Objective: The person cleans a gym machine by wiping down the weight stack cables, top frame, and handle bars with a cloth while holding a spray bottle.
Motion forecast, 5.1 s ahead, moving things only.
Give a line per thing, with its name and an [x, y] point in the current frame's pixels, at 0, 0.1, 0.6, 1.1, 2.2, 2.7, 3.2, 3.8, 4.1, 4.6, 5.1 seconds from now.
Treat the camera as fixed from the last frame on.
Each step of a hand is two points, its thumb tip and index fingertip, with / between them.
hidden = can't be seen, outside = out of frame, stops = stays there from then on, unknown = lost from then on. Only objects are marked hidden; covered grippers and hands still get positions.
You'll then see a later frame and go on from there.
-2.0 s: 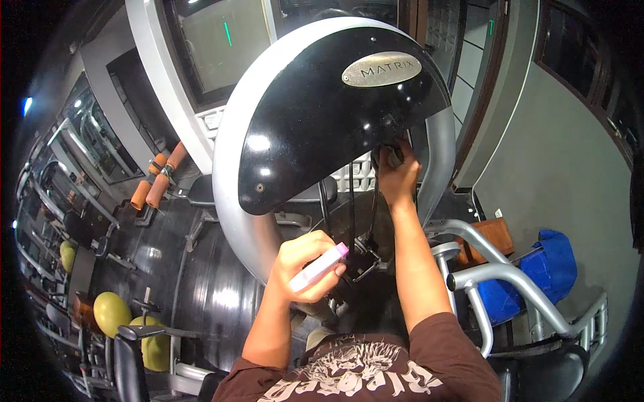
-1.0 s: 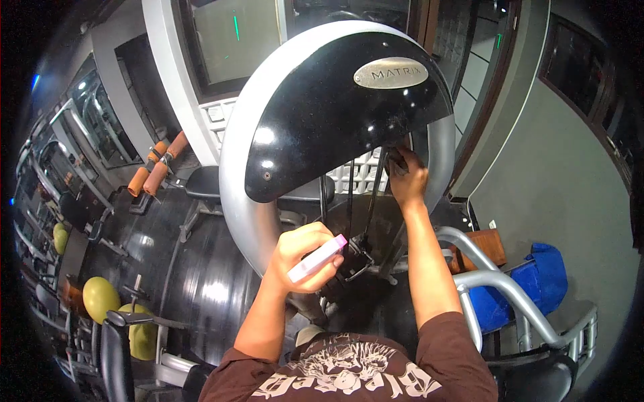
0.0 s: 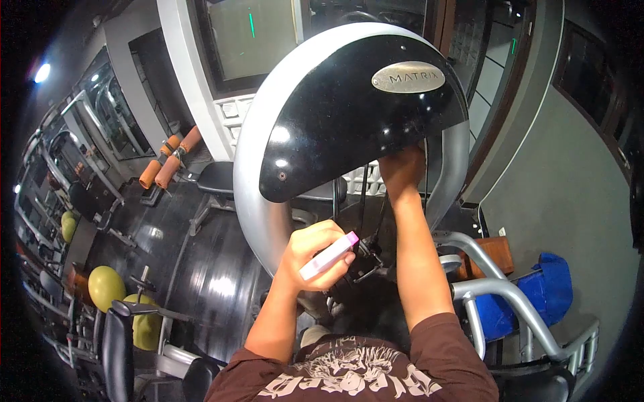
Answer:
spray bottle with pink nozzle: [328, 257] [327, 257] [329, 257] [331, 255] [333, 256] [334, 254] [335, 254] [336, 256] [335, 246] [357, 244] [387, 215]
beige cleaning cloth: hidden hidden [426, 150] [417, 159] [408, 170] [397, 168] [408, 155] [408, 163] [400, 190] [415, 211] [423, 215]
left hand: [348, 256]/[347, 247] [347, 257]/[348, 247] [349, 254]/[349, 245] [348, 254]/[350, 244] [352, 252]/[351, 243] [351, 253]/[352, 243] [351, 253]/[352, 243] [352, 255]/[353, 246] [355, 243]/[349, 238] [377, 235]/[367, 237] [397, 207]/[391, 208]
right hand: [377, 140]/[391, 132] [377, 147]/[388, 135] [419, 148]/[427, 138] [407, 156]/[417, 142] [404, 166]/[411, 154] [396, 166]/[404, 152] [399, 148]/[407, 135] [400, 160]/[408, 146] [399, 193]/[404, 182] [416, 214]/[418, 204] [422, 216]/[424, 208]

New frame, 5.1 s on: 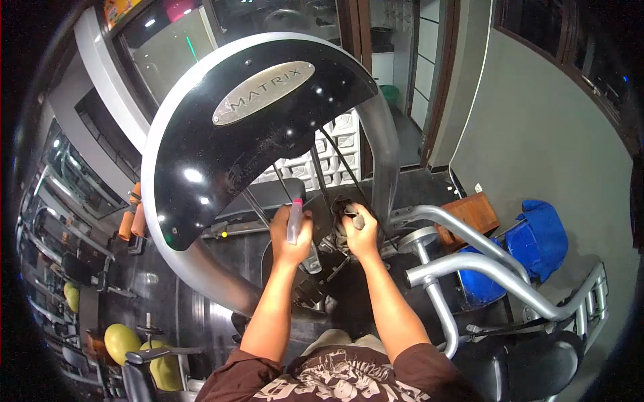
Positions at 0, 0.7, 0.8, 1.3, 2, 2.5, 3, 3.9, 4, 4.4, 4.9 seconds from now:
spray bottle with pink nozzle: [298, 227] [268, 243] [264, 244] [265, 253] [265, 256] stops
beige cleaning cloth: [346, 213] [335, 188] [325, 168] [321, 189] hidden hidden hidden hidden hidden hidden hidden
left hand: [306, 217]/[300, 220] [286, 231]/[277, 234] [282, 237]/[273, 237] [283, 249]/[275, 246] [282, 250]/[276, 242] [283, 249]/[277, 240] [280, 251]/[274, 241] [280, 255]/[275, 246] stops
right hand: [345, 214]/[346, 206] [334, 188]/[337, 181] [325, 169]/[330, 160] [315, 181]/[326, 180] [301, 140]/[311, 128] [317, 160]/[323, 153] [309, 151]/[316, 144] [306, 149]/[311, 138] [311, 158]/[317, 147] [308, 156]/[315, 145] [301, 151]/[310, 136]

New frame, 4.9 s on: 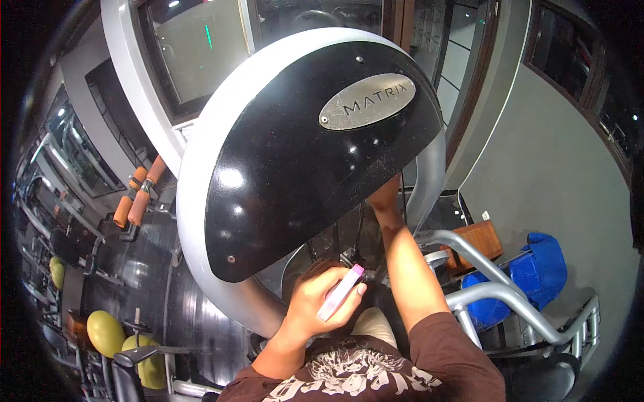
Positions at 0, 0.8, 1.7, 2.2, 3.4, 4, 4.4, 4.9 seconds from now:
right hand: [358, 167]/[371, 153] [360, 194]/[371, 187] [365, 177]/[374, 167] [364, 185]/[369, 171] [357, 205]/[359, 194] [355, 212]/[356, 198] [360, 196]/[361, 181] [362, 190]/[365, 179]

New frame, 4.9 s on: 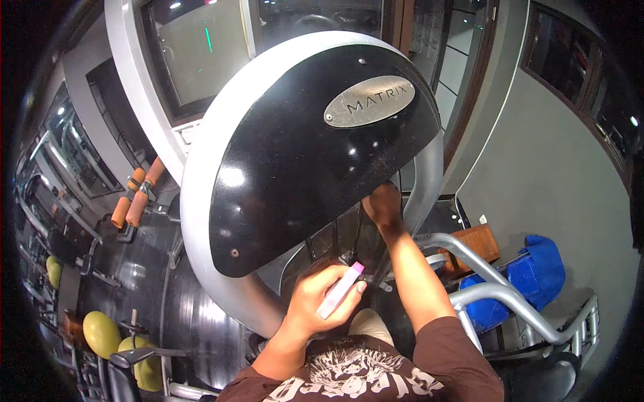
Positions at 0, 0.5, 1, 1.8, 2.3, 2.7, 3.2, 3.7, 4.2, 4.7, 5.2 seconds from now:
beige cleaning cloth: [369, 202] [378, 193] hidden hidden hidden [364, 208] [365, 203] [365, 211] [361, 215] [356, 232] [365, 228]
left hand: [362, 286]/[356, 275] [364, 284]/[358, 278] [367, 283]/[363, 276] [365, 282]/[360, 274] [366, 282]/[362, 272] [366, 284]/[362, 274] [365, 284]/[361, 273] [362, 277]/[356, 268] [348, 282]/[341, 276] [352, 279]/[342, 276] [354, 277]/[346, 271]
right hand: [362, 191]/[365, 181] [367, 183]/[375, 170] [368, 179]/[372, 171] [365, 167]/[368, 160] [372, 161]/[376, 155] [373, 178]/[368, 183] [361, 190]/[371, 188] [357, 206]/[369, 199] [357, 209]/[367, 205] [359, 221]/[362, 223] [367, 226]/[367, 227]

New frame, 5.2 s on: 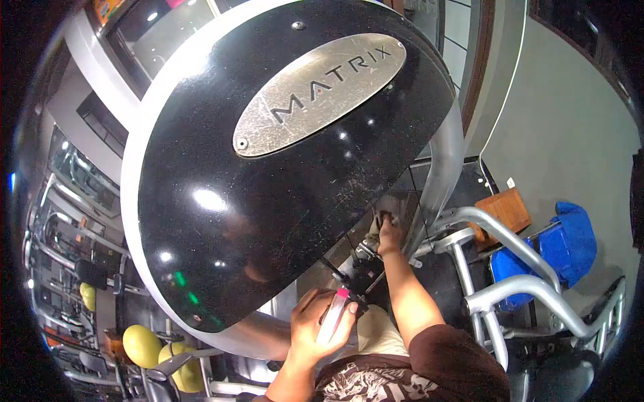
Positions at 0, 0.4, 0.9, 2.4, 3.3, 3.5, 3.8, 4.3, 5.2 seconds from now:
spray bottle with pink nozzle: [333, 317] [336, 317] [335, 319] [380, 299] [426, 238] [431, 228] [428, 215] [423, 233] [396, 268]
beige cleaning cloth: [382, 215] [377, 212] [367, 237] [502, 202] [461, 148] [480, 144] [487, 143] [467, 144] [452, 159]
left hand: [355, 306]/[345, 302] [357, 305]/[346, 301] [354, 307]/[345, 303] [404, 288]/[392, 269] [443, 228]/[438, 215] [446, 215]/[442, 204] [446, 199]/[437, 203] [441, 217]/[435, 213] [422, 261]/[416, 246]
right hand: [384, 213]/[384, 213] [378, 201]/[373, 201] [377, 220]/[365, 222] [508, 185]/[502, 179] [461, 139]/[461, 132] [478, 137]/[478, 129] [486, 134]/[490, 127] [464, 146]/[469, 130] [454, 161]/[453, 151]

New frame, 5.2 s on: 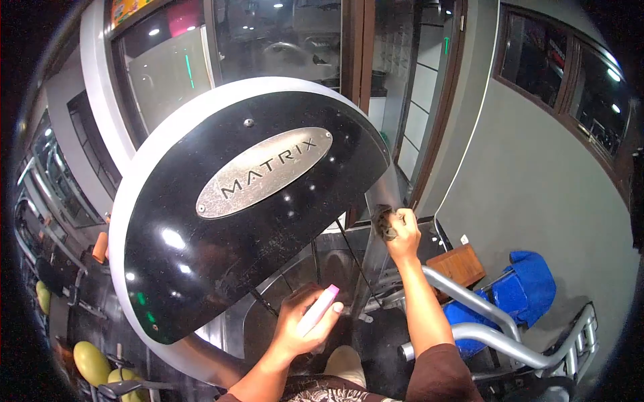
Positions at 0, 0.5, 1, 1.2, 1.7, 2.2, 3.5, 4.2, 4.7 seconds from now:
spray bottle with pink nozzle: [317, 311] [320, 310] [320, 307] [313, 304] [355, 273] [334, 273] [343, 281] [337, 280] [336, 281]
beige cleaning cloth: [385, 222] [389, 217] [384, 211] [379, 220] [390, 202] [388, 201] [392, 196] [380, 224] [379, 226]
left hand: [340, 306]/[335, 294] [342, 304]/[336, 292] [342, 302]/[337, 291] [337, 300]/[331, 288] [371, 276]/[369, 262] [355, 271]/[351, 256] [363, 279]/[358, 276] [356, 278]/[356, 272] [353, 277]/[350, 272]
right hand: [387, 224]/[387, 216] [390, 219]/[387, 211] [387, 216]/[381, 202] [386, 219]/[377, 211] [393, 206]/[390, 192] [391, 206]/[379, 197] [395, 206]/[387, 197] [388, 228]/[376, 221] [385, 229]/[375, 221]

